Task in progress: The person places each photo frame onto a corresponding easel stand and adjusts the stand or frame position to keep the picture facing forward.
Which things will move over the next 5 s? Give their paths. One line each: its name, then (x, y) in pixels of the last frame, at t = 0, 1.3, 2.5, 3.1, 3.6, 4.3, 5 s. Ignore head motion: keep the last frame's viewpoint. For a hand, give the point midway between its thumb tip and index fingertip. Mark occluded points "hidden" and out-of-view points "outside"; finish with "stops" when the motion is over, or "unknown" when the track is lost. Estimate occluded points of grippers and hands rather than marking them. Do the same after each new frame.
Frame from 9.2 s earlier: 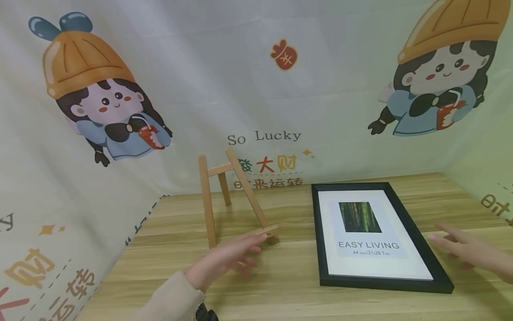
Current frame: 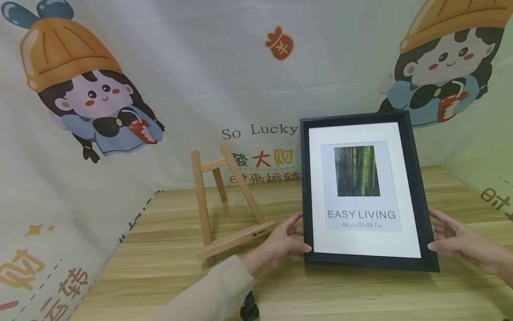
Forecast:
black photo frame: (363, 187) (353, 164) (325, 155) (310, 152) (295, 151) (282, 149) (268, 149)
left hand: (297, 225) (289, 210) (266, 202) (254, 201) (242, 201) (230, 200) (219, 201)
right hand: (411, 221) (400, 203) (372, 188) (356, 185) (343, 182) (331, 177) (319, 176)

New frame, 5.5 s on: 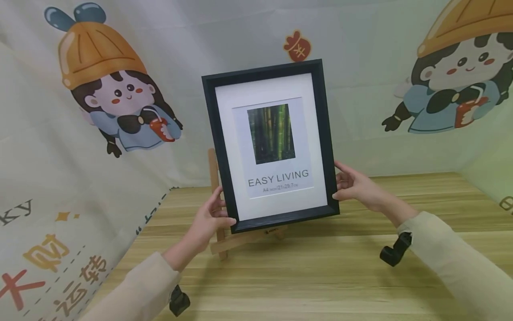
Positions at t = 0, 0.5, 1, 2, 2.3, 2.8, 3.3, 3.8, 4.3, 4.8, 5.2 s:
black photo frame: (271, 150) (259, 155) (246, 161) (235, 166) (232, 167) (229, 172) stops
left hand: (224, 199) (215, 203) (205, 208) (195, 211) (193, 213) (192, 216) (192, 216) (192, 216) (192, 217) (193, 217) (200, 221)
right hand: (322, 176) (310, 178) (298, 180) (286, 181) (284, 182) (280, 185) (280, 184) (279, 185) (279, 186) (280, 190) (281, 197)

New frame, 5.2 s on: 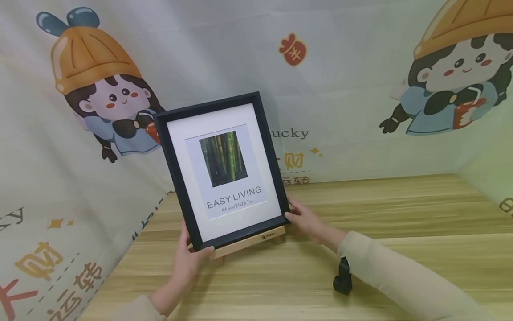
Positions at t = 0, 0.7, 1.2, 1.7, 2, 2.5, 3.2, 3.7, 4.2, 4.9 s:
black photo frame: (224, 177) (225, 176) (225, 176) (228, 175) (232, 174) (238, 172) (246, 169) (254, 167) (262, 164) (270, 162)
wooden easel stand: (236, 204) (236, 205) (236, 205) (239, 204) (242, 202) (247, 201) (254, 198) (261, 196) (268, 195) (275, 194)
left hand: (197, 226) (197, 230) (197, 231) (199, 229) (202, 227) (207, 224) (214, 220) (221, 218) (228, 215) (235, 212)
right hand: (278, 201) (275, 210) (276, 209) (278, 208) (280, 208) (285, 207) (292, 207) (298, 206) (305, 205) (312, 205)

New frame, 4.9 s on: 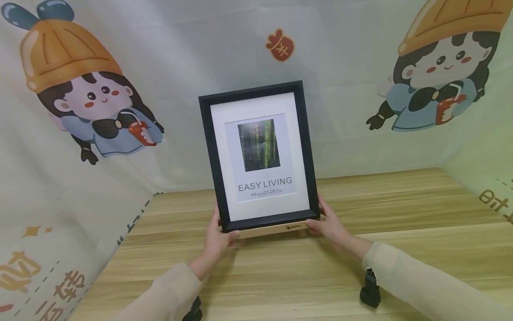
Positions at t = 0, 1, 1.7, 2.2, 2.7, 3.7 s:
black photo frame: (260, 160) (270, 159) (276, 157) (280, 157) stops
wooden easel stand: (265, 193) (274, 191) (280, 190) (283, 190) stops
left hand: (225, 213) (233, 210) (238, 209) (240, 208) stops
right hand: (302, 203) (312, 203) (317, 203) (320, 203) stops

